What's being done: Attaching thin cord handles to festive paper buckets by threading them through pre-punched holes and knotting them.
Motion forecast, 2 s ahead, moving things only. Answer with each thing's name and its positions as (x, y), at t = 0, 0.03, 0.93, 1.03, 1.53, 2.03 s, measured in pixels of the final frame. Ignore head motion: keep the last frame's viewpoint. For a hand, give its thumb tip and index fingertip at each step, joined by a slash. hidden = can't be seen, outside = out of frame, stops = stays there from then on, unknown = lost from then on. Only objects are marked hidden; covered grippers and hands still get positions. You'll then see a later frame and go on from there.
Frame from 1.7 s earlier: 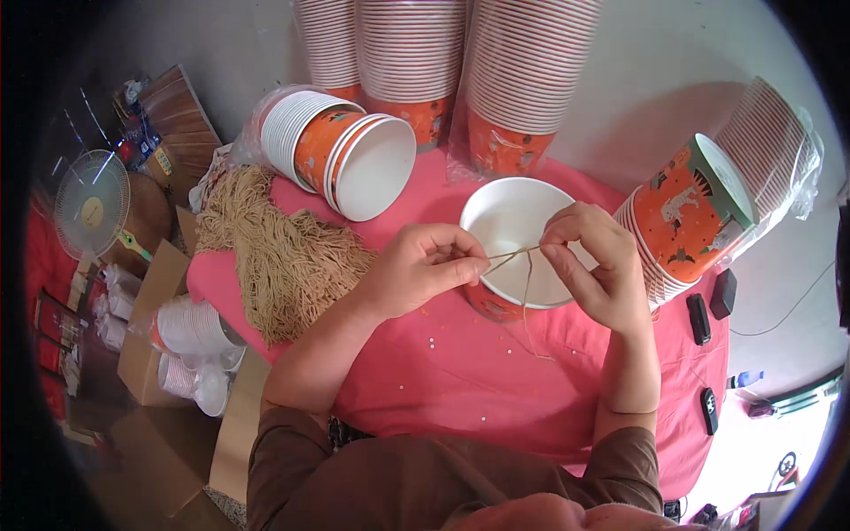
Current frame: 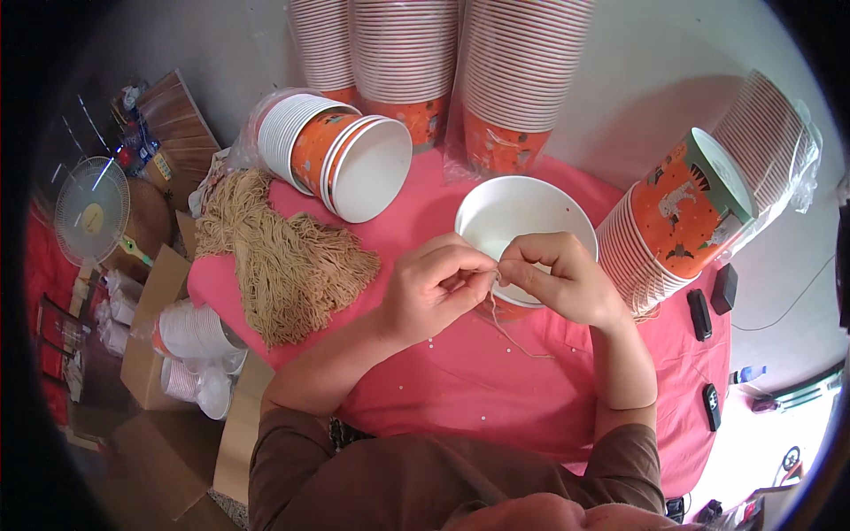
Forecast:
thin tan cord: (494, 288) (494, 288) (488, 285) (489, 284) (489, 276) (491, 265)
left hand: (487, 275)/(488, 268) (487, 276)/(488, 269) (471, 262)/(475, 263) (470, 262)/(474, 263) (472, 252)/(476, 257) (477, 255)/(482, 248)
right hand: (503, 267)/(503, 276) (503, 268)/(503, 277) (493, 280)/(494, 264) (492, 279)/(495, 264) (492, 267)/(494, 255) (503, 258)/(507, 251)

